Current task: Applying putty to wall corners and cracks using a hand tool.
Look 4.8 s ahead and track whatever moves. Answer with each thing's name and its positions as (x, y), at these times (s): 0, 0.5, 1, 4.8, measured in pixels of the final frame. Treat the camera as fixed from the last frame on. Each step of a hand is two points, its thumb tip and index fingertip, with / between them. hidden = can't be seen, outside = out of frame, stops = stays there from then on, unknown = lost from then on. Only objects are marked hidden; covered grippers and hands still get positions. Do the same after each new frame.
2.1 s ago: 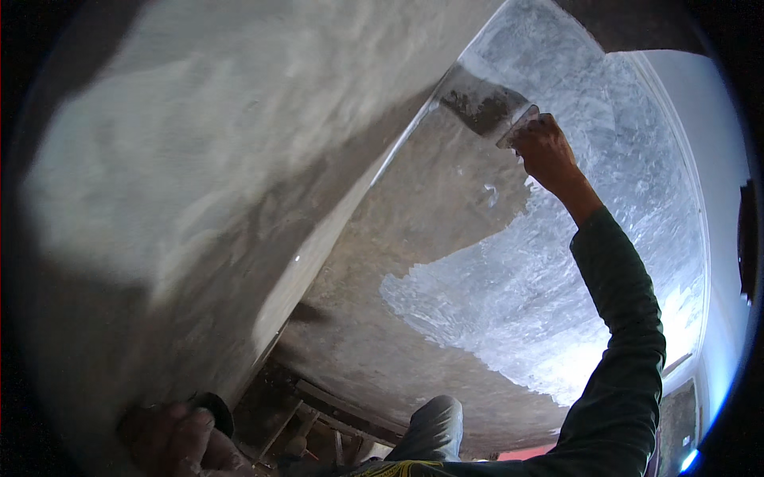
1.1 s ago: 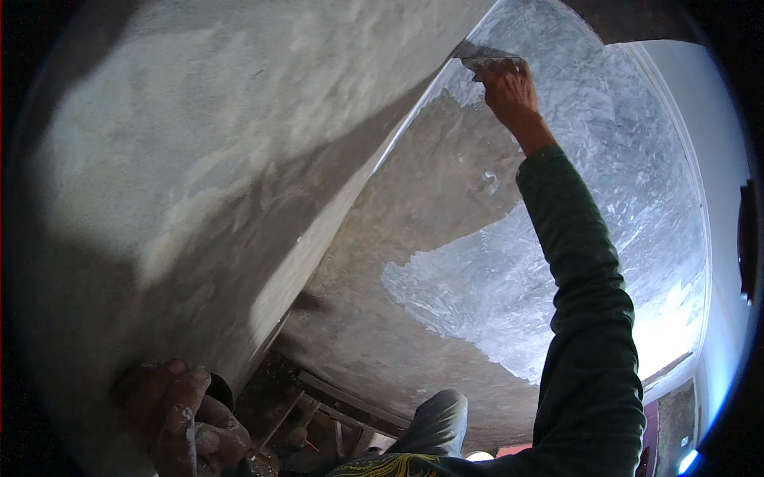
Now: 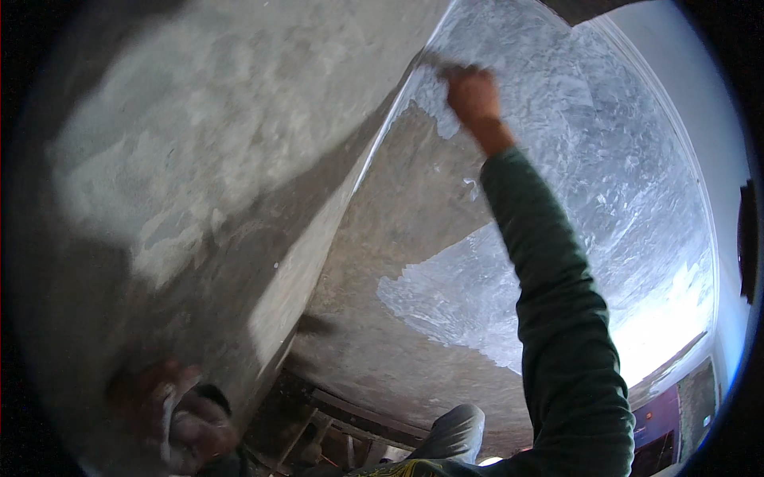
flat putty scraper: (444, 66) (463, 54) (434, 107) outside
left hand: (222, 417)/(190, 369) (456, 47)/(466, 22) (450, 43)/(450, 33) unknown
right hand: (453, 87)/(449, 81) (461, 80)/(458, 73) (429, 131)/(419, 115) outside

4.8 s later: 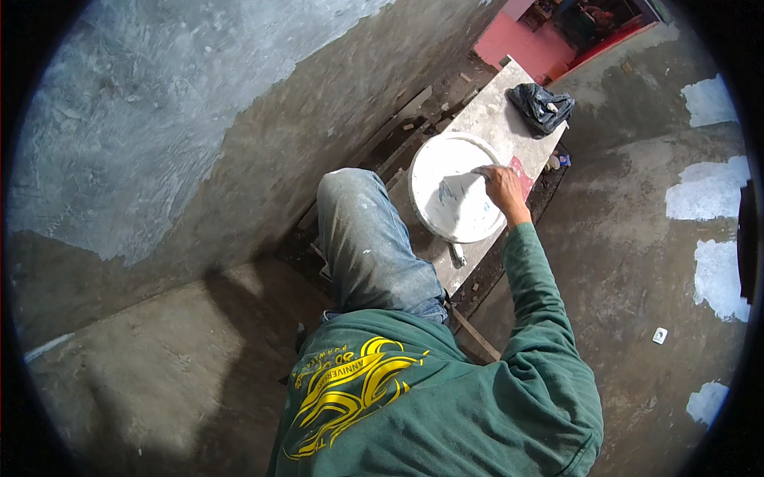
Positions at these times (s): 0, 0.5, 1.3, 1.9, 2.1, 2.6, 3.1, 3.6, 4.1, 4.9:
flat putty scraper: (466, 181) (462, 178) (357, 82) hidden (47, 344) (64, 330) (63, 317) (71, 239) (68, 274) (60, 308)
right hand: (490, 178)/(477, 171) (478, 180)/(475, 178) (387, 84)/(366, 76) unknown

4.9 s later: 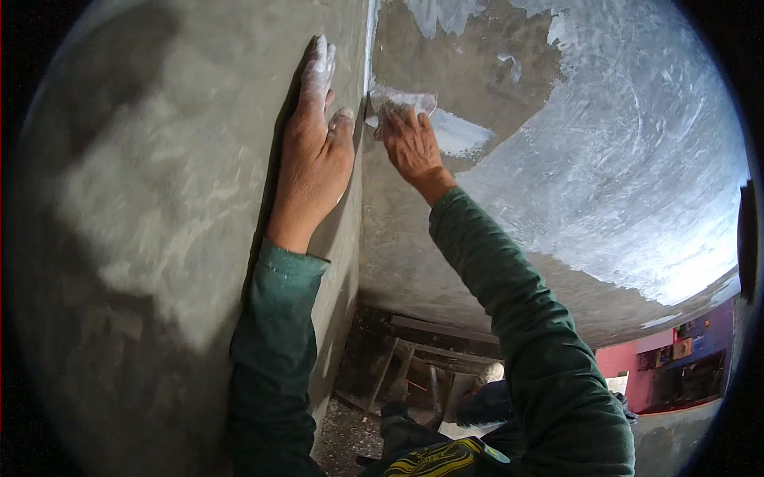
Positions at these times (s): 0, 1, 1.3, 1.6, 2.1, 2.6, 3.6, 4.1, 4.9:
flat putty scraper: (402, 104) (394, 141) (419, 146) (429, 149) (388, 146) (365, 139) (392, 142) (378, 139) (375, 143)
left hand: (341, 110)/(325, 43) (357, 107)/(321, 41) (365, 107)/(316, 43) (363, 108)/(317, 45) (360, 113)/(314, 46) (363, 115)/(314, 47) (356, 113)/(310, 44) stops
right hand: (388, 137)/(386, 117) (374, 175)/(373, 161) (405, 175)/(403, 153) (416, 178)/(414, 161) (391, 162)/(397, 152) (360, 153)/(366, 144) (394, 154)/(389, 147) (385, 150)/(380, 145) (377, 152)/(373, 150)

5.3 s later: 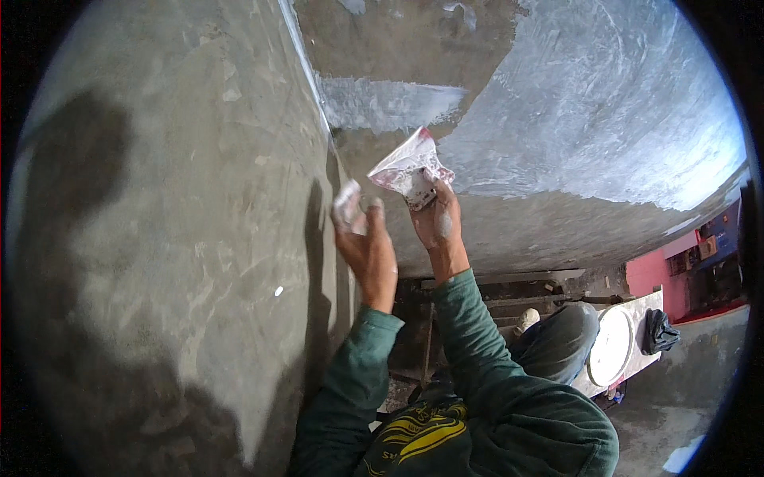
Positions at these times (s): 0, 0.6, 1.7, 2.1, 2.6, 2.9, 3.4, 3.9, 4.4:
flat putty scraper: (409, 167) (370, 202) (369, 209) (367, 232) (384, 286) (388, 288) (389, 288) (389, 296) (388, 298)
left hand: (372, 199)/(350, 183) (373, 213)/(377, 209) (375, 226)/(372, 225) (369, 245)/(367, 241) (381, 300)/(375, 299) (384, 302)/(377, 299) (384, 301)/(379, 300) (384, 308)/(378, 307) (379, 308)/(377, 309)
right hand: (432, 179)/(423, 163) (410, 204)/(419, 183) (391, 211)/(377, 193) (404, 211)/(384, 199) (362, 192)/(353, 189) (356, 183)/(353, 183) (373, 164)/(364, 150) (350, 177)/(343, 145) (364, 207)/(357, 181)

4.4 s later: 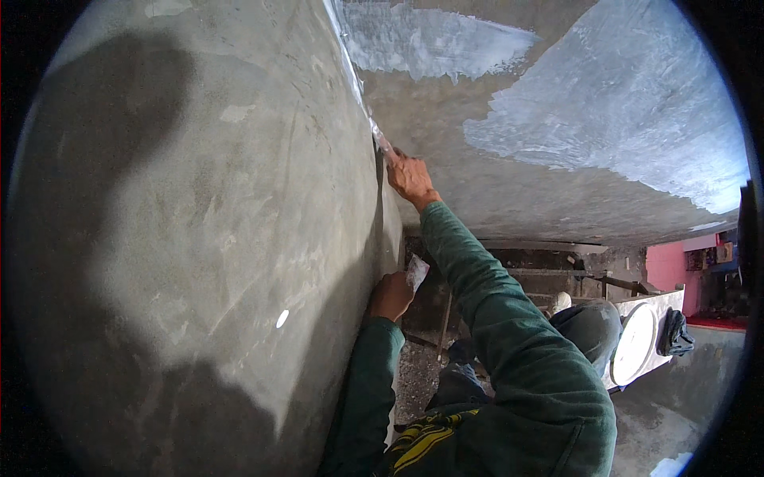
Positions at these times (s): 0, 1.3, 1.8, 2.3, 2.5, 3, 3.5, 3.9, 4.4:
flat putty scraper: (415, 273) (438, 237) (444, 228) (460, 215) (460, 216) (452, 208) (411, 253) (412, 257) (419, 261)
left hand: (405, 284)/(403, 284) (428, 240)/(433, 237) (435, 232)/(439, 229) (462, 223)/(458, 218) (462, 227)/(457, 221) (451, 233)/(447, 226) (411, 271)/(405, 265) (411, 275)/(404, 273) (416, 282)/(409, 275)
right hand: (392, 166)/(385, 136) (509, 181)/(486, 186) (510, 197)/(481, 208) (499, 222)/(493, 189) (490, 229)/(481, 200) (469, 237)/(454, 205) (390, 135)/(375, 132) (376, 119)/(373, 123) (355, 55)/(357, 64)

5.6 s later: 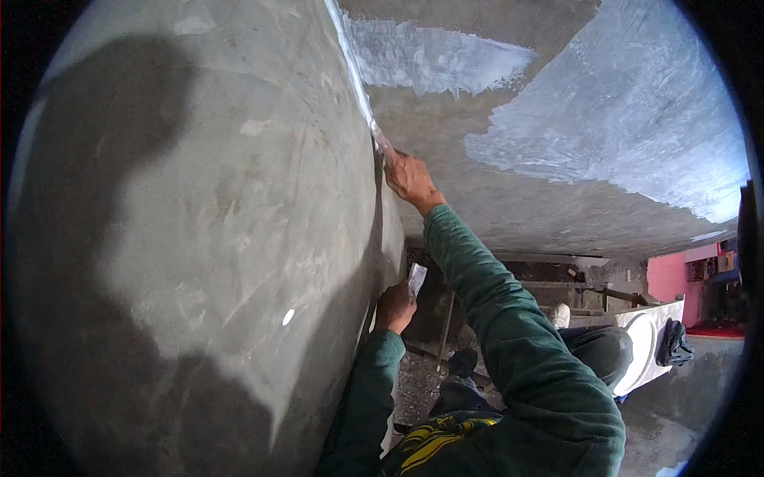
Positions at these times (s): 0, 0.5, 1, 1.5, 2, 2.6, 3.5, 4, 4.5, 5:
flat putty scraper: (415, 279) (415, 285) (416, 286) (417, 287) (418, 287) (418, 286) (416, 228) (408, 150) (389, 150) (383, 148)
left hand: (412, 295)/(406, 286) (407, 301)/(405, 295) (408, 301)/(406, 298) (409, 299)/(407, 298) (411, 301)/(407, 299) (410, 299)/(408, 296) (410, 238)/(412, 228) (412, 248)/(409, 257) (412, 267)/(404, 271) (412, 269)/(403, 273)
right hand: (390, 167)/(382, 133) (391, 189)/(390, 163) (393, 183)/(386, 176) (397, 175)/(395, 174) (392, 169)/(386, 164) (387, 191)/(384, 183) (447, 245)/(428, 237) (417, 165)/(418, 158) (390, 163)/(393, 161) (391, 167)/(395, 163)

